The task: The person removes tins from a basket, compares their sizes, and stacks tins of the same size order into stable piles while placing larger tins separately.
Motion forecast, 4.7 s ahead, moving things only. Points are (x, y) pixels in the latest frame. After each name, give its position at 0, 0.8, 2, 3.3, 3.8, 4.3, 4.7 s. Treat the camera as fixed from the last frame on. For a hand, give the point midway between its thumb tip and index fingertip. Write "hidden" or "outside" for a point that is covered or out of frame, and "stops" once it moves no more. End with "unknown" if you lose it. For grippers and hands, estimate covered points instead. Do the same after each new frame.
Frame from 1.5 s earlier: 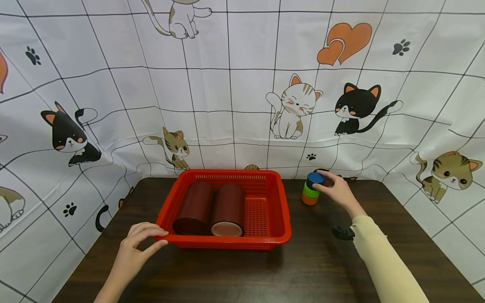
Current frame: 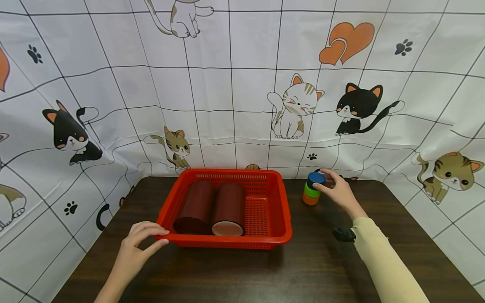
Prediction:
right hand: (314, 176) (299, 152) (225, 160) (226, 208) (230, 214) (229, 218) (229, 218)

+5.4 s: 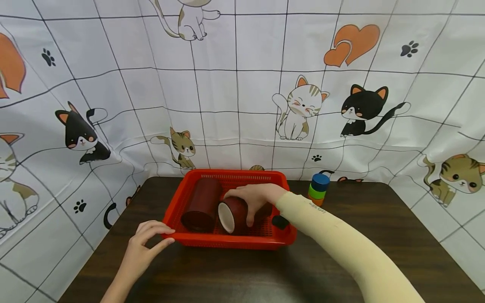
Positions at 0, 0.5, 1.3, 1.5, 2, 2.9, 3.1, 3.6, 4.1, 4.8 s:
dark red tin with white lid: (243, 211) (245, 206) (248, 185) (253, 173) (290, 139) (365, 144) (370, 152) (363, 173) (355, 186) (352, 188)
right hand: (233, 211) (234, 202) (242, 177) (249, 165) (289, 129) (366, 134) (372, 144) (366, 167) (358, 180) (354, 183)

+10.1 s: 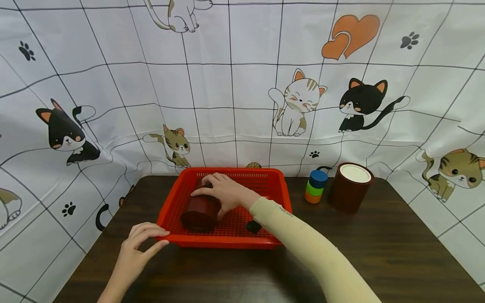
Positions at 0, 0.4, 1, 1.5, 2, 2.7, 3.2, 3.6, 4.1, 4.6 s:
dark red tin with dark red top: (203, 206) (208, 207) (215, 207) (219, 193) (226, 175) (263, 152) (317, 140) (347, 137) (366, 140) (367, 149)
right hand: (201, 207) (202, 207) (207, 208) (208, 192) (218, 171) (263, 144) (316, 132) (347, 128) (368, 132) (368, 140)

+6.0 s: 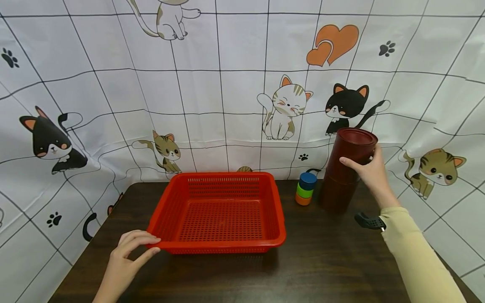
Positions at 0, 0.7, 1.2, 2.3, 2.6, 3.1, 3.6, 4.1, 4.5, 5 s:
dark red tin with dark red top: (350, 156) (353, 154) (367, 163) (383, 183) (381, 190) (372, 204) (363, 214) (359, 216) stops
right hand: (352, 147) (355, 147) (367, 158) (384, 178) (382, 185) (376, 198) (366, 208) (363, 211) stops

